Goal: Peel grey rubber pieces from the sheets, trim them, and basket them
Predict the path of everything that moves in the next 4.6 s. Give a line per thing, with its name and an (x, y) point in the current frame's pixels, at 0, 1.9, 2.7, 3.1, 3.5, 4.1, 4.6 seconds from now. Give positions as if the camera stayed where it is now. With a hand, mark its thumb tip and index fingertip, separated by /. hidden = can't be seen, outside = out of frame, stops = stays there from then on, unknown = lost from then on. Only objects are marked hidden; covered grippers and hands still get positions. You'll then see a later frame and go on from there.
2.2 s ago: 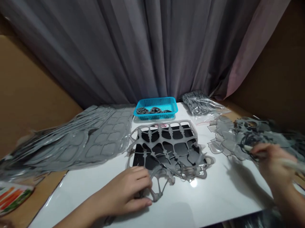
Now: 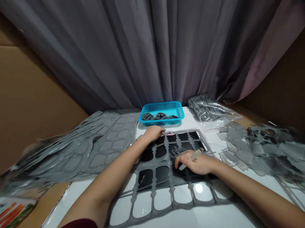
white pen-shaped tool: (190, 160) (189, 157) (193, 150) (197, 154) (191, 173) (191, 170) (192, 174)
bundle of grey rubber rings: (177, 153) (178, 153) (179, 153) (181, 154) (173, 160) (174, 163) (174, 166)
left hand: (165, 133)/(165, 130) (168, 135)/(169, 131) (170, 131)/(169, 129) (165, 152)/(164, 157) (172, 167)/(172, 172) (173, 170)/(176, 170) (176, 170)/(174, 179)
right hand: (180, 156)/(176, 170) (178, 154)/(175, 169) (189, 138)/(178, 162) (193, 134)/(173, 135) (184, 155)/(171, 144) (186, 150)/(172, 141) (186, 153)/(172, 144)

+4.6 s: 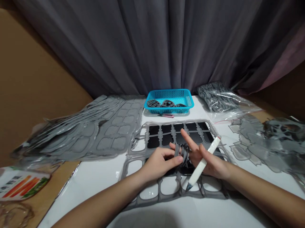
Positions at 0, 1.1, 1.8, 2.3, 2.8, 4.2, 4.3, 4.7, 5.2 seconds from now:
white pen-shaped tool: (203, 163) (205, 150) (207, 151) (206, 151) (206, 171) (199, 172) (199, 169) (205, 148) (204, 153)
bundle of grey rubber rings: (182, 154) (184, 152) (183, 152) (182, 152) (183, 156) (177, 158) (177, 158) (169, 147) (159, 141)
small bunch of grey rubber rings: hidden hidden hidden hidden hidden hidden hidden (190, 143) (196, 144)
left hand: (184, 158)/(180, 167) (177, 148)/(181, 161) (184, 162)/(184, 163) (184, 163)/(185, 162) (183, 154)/(183, 157) (178, 156)/(172, 164) (178, 154)/(174, 163) (167, 136)/(169, 140) (157, 130)/(163, 135)
right hand: (200, 142)/(181, 131) (203, 131)/(182, 126) (205, 132)/(183, 132) (204, 133)/(182, 133) (199, 164)/(182, 136) (188, 162)/(179, 139) (188, 158)/(179, 136) (195, 137)/(183, 127) (192, 156)/(185, 155)

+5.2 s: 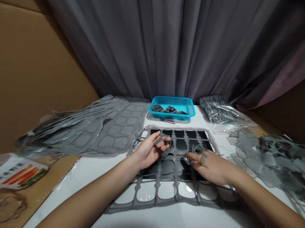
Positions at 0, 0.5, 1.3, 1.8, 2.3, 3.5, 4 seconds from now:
white pen-shaped tool: (204, 158) (196, 131) (194, 135) (193, 138) stops
bundle of grey rubber rings: (162, 143) (163, 147) (168, 157) (175, 154) (187, 154) (191, 163) (191, 161)
small bunch of grey rubber rings: (196, 151) (197, 160) (197, 160) (197, 160) (197, 160) hidden hidden
pink thread snips: (169, 122) (169, 122) (165, 121) (179, 131) (207, 124) (217, 135) (211, 138)
left hand: (160, 133)/(167, 138) (168, 137)/(171, 147) (173, 161)/(181, 167) (183, 150)/(182, 167) (190, 150)/(195, 171) (190, 164)/(183, 176) (192, 160)/(188, 177)
right hand: (192, 161)/(185, 160) (198, 136)/(193, 134) (167, 127)/(167, 123) (181, 132)/(175, 118) (201, 128)/(198, 137) (200, 170)/(210, 153) (192, 164)/(205, 156)

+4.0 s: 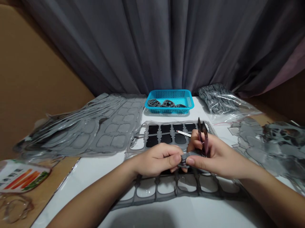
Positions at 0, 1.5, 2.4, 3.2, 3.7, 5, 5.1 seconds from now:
bundle of grey rubber rings: (185, 160) (189, 159) (190, 157) stops
pink thread snips: (203, 136) (195, 157) (196, 161) (193, 158) (198, 157) (194, 154) (194, 154)
left hand: (185, 159)/(184, 175) (186, 161)/(183, 172) (186, 159)/(182, 169) (187, 158)/(183, 170) (188, 157)/(186, 168) stops
right hand: (186, 162)/(200, 153) (200, 146)/(205, 160) (201, 147)/(209, 163) (197, 145)/(204, 160) (201, 144)/(212, 158) (197, 141)/(208, 154) (197, 141)/(208, 154)

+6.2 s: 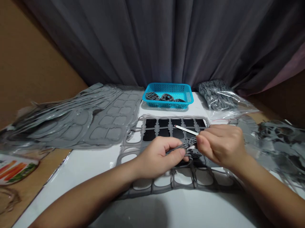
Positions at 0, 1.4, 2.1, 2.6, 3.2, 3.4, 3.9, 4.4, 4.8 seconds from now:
bundle of grey rubber rings: (188, 149) (187, 153) (190, 148) (181, 143) (181, 138) stops
pink thread snips: (194, 148) (198, 151) (206, 154) (203, 155) hidden hidden hidden hidden hidden
left hand: (187, 152)/(185, 163) (184, 154)/(184, 166) (185, 160)/(192, 161) (183, 161)/(177, 158) (176, 147)/(175, 150) (178, 147)/(179, 147) stops
right hand: (198, 135)/(208, 148) (202, 138)/(212, 154) (211, 141)/(222, 161) (208, 145)/(213, 162) (206, 141)/(214, 159) (204, 140)/(213, 158) (202, 139)/(213, 156) (202, 139)/(213, 156) (202, 138)/(210, 155)

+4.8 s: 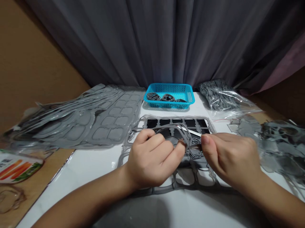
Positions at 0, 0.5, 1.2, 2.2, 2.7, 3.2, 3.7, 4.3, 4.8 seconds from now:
bundle of grey rubber rings: (183, 137) (184, 137) (184, 142) (191, 149) (187, 168) (187, 163) (190, 167) (187, 156) (189, 156)
pink thread snips: hidden hidden hidden (208, 131) (203, 146) (211, 138) (225, 145) (212, 148) (203, 151)
left hand: (181, 148)/(179, 150) (179, 151)/(177, 153) (184, 159)/(179, 158) (191, 151)/(187, 166) (190, 171)/(184, 185) (187, 163)/(183, 183) (187, 170)/(181, 185) (185, 153)/(184, 171) (185, 159)/(186, 170)
right hand: (203, 139)/(211, 156) (208, 137)/(217, 155) (206, 141)/(215, 160) (199, 158)/(206, 143) (189, 173)/(202, 159) (193, 158)/(207, 153) (201, 163)/(215, 159) (246, 178)/(222, 164) (207, 143)/(215, 162)

